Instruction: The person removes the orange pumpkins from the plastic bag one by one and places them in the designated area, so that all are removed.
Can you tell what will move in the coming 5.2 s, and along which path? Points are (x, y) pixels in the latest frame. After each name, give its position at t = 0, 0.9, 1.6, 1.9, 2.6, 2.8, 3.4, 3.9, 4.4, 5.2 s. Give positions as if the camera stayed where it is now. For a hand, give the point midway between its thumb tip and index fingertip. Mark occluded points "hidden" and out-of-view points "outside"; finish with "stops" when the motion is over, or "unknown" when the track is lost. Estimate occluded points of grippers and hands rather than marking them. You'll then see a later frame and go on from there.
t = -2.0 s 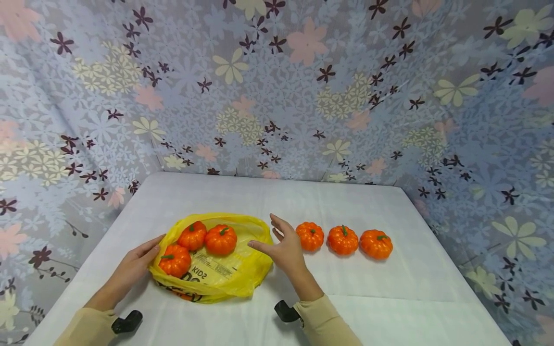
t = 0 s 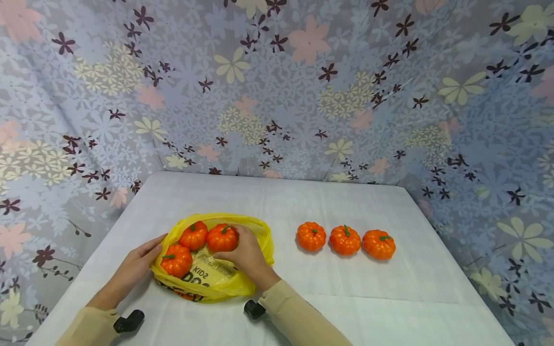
small orange pumpkin: (222, 238) (225, 238) (232, 233) (239, 229) (257, 226) (264, 227) (300, 226) (332, 234) (364, 250) (392, 276)
right hand: (230, 238) (233, 236) (241, 230) (248, 228) (266, 224) (274, 225) (309, 225) (340, 234) (371, 247) (399, 274)

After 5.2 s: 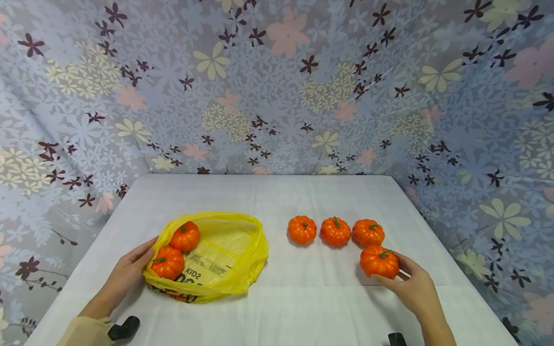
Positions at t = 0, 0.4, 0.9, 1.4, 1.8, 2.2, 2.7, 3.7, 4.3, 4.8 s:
right hand: (388, 261) (389, 265) (389, 267) (390, 268) (402, 255) (397, 244) (381, 238) (344, 236) (322, 238) (303, 236)

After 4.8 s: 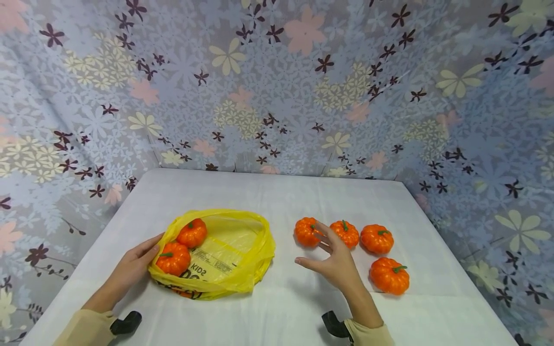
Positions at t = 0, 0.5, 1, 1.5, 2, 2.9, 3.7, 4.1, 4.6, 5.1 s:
right hand: (312, 238) (288, 237) (265, 237) (238, 244) (221, 246) (195, 253) (188, 259) (189, 259) (189, 258) (194, 254)

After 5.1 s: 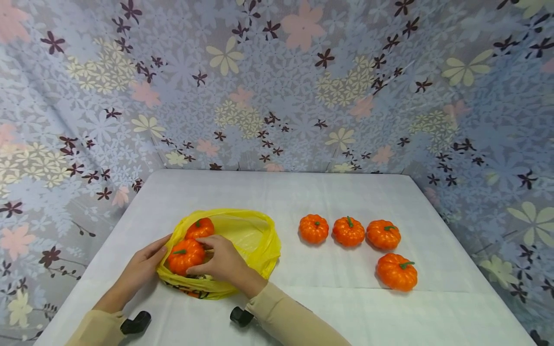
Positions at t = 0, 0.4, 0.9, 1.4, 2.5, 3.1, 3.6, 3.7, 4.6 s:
small orange pumpkin: (186, 257) (187, 251) (205, 239) (241, 233) (318, 242) (347, 253) (353, 260) stops
right hand: (198, 254) (201, 248) (219, 238) (254, 231) (331, 243) (359, 253) (365, 261) (366, 262) (367, 268)

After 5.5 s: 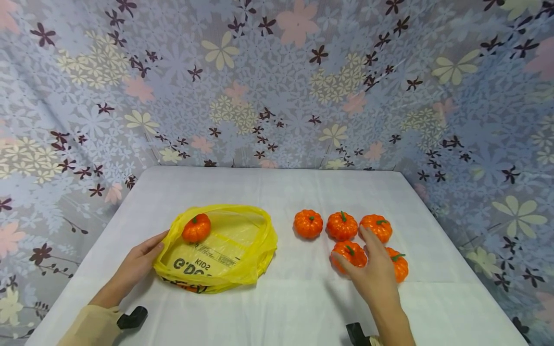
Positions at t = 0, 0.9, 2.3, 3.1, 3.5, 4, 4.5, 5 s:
right hand: (352, 238) (309, 232) (251, 232) (224, 233) (216, 234) (209, 233) (209, 229) (208, 226)

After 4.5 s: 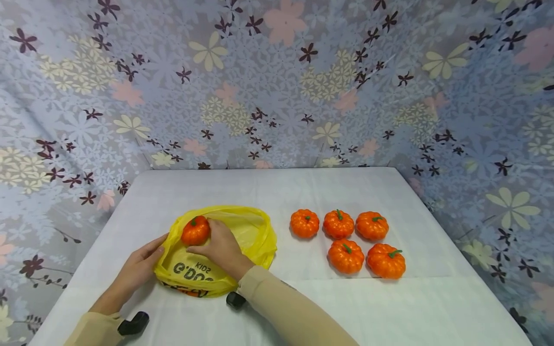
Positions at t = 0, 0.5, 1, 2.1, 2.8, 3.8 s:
small orange pumpkin: (196, 231) (196, 231) (197, 234) (223, 223) (262, 217) (302, 243)
right hand: (204, 233) (203, 229) (204, 233) (232, 222) (273, 217) (313, 244)

